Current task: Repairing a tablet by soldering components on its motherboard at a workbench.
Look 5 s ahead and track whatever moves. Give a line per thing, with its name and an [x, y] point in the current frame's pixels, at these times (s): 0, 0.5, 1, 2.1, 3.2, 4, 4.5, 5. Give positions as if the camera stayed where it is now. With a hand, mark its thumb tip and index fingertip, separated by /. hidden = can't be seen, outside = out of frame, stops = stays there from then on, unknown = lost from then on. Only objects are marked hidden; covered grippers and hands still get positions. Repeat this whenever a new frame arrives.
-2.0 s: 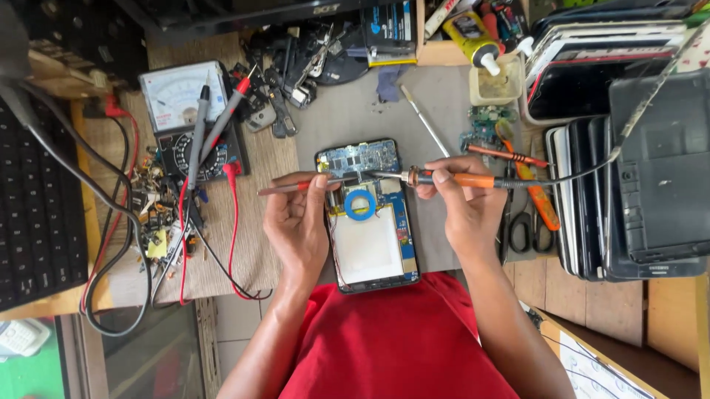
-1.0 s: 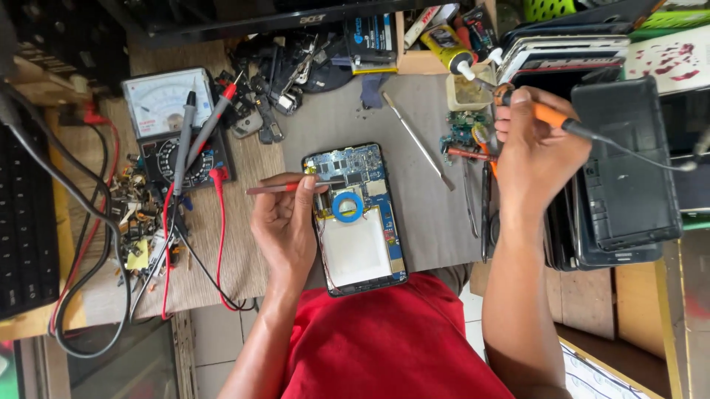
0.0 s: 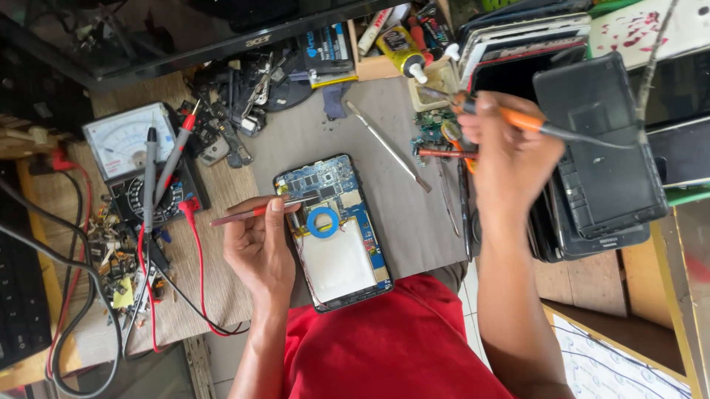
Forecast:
orange-handled soldering iron: [497, 112] [404, 170] [394, 179] [387, 181] [386, 181] [393, 191] stops
right hand: [482, 98]/[479, 98] [395, 161]/[385, 159] [387, 169]/[377, 175] [379, 170]/[369, 177] [378, 170]/[368, 179] [386, 186]/[381, 184] [380, 188]/[375, 186] [380, 189]/[376, 186]

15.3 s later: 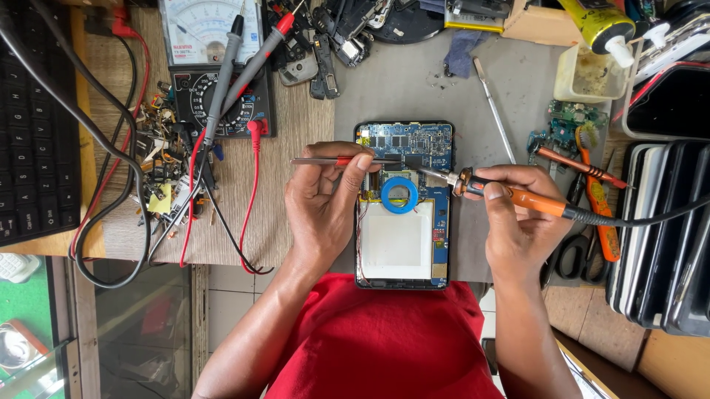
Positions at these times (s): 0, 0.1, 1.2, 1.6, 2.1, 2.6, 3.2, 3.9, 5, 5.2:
orange-handled soldering iron: [498, 191] [498, 190] [498, 189] [498, 190] [499, 190] [498, 190] [497, 191] [498, 190] [503, 190] [513, 191]
metal tweezers with red grip: [344, 162] [344, 161] [348, 164] [347, 163] [346, 163] [346, 163] [345, 163] [345, 162] [343, 163] [326, 163]
left hand: [364, 160]/[363, 152] [364, 159]/[362, 152] [366, 161]/[366, 155] [365, 160]/[365, 156] [363, 160]/[365, 155] [363, 160]/[363, 154] [364, 160]/[364, 153] [364, 160]/[364, 154] [362, 160]/[362, 154] [343, 159]/[342, 153]
right hand: [487, 184]/[484, 179] [489, 185]/[485, 179] [490, 183]/[484, 176] [490, 182]/[484, 176] [489, 183]/[485, 176] [489, 183]/[484, 178] [489, 183]/[483, 178] [490, 184]/[485, 179] [497, 183]/[492, 175] [507, 185]/[502, 174]

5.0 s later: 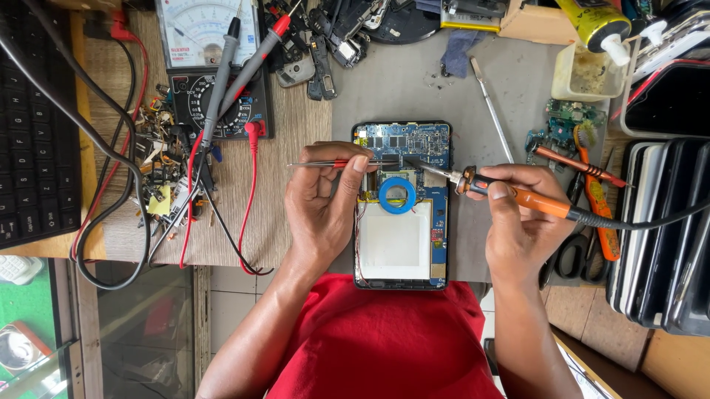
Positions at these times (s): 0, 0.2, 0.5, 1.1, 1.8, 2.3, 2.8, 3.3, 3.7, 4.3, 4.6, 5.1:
metal tweezers with red grip: [339, 164] [322, 164] [317, 162] [310, 155] stops
left hand: [359, 161]/[358, 154] [340, 159]/[338, 154] [332, 154]/[329, 151] [326, 149]/[327, 149] [325, 144]/[326, 145] [327, 144]/[328, 146] stops

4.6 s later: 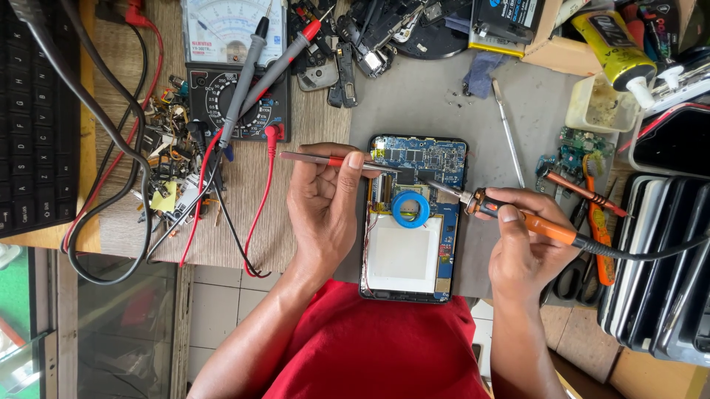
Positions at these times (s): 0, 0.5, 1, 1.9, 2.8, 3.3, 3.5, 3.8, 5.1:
orange-handled soldering iron: [510, 214] [510, 214] [510, 214] [542, 211] [547, 221] [538, 217] [541, 212] [548, 218] [553, 216]
metal tweezers with red grip: [336, 162] [336, 162] [338, 162] [334, 171] [336, 194] [334, 198] [332, 190] [342, 185] [404, 161]
left hand: [355, 157]/[353, 159] [355, 158]/[354, 159] [356, 158]/[356, 158] [349, 165]/[352, 165] [349, 191]/[346, 184] [349, 195]/[347, 185] [349, 188]/[347, 178] [362, 190]/[350, 174] [426, 164]/[423, 151]
right hand: [507, 209]/[499, 195] [507, 210]/[499, 195] [507, 208]/[498, 195] [544, 213]/[543, 187] [537, 211]/[535, 198] [534, 205]/[535, 192] [535, 200]/[534, 189] [539, 206]/[538, 195] [548, 206]/[553, 203]

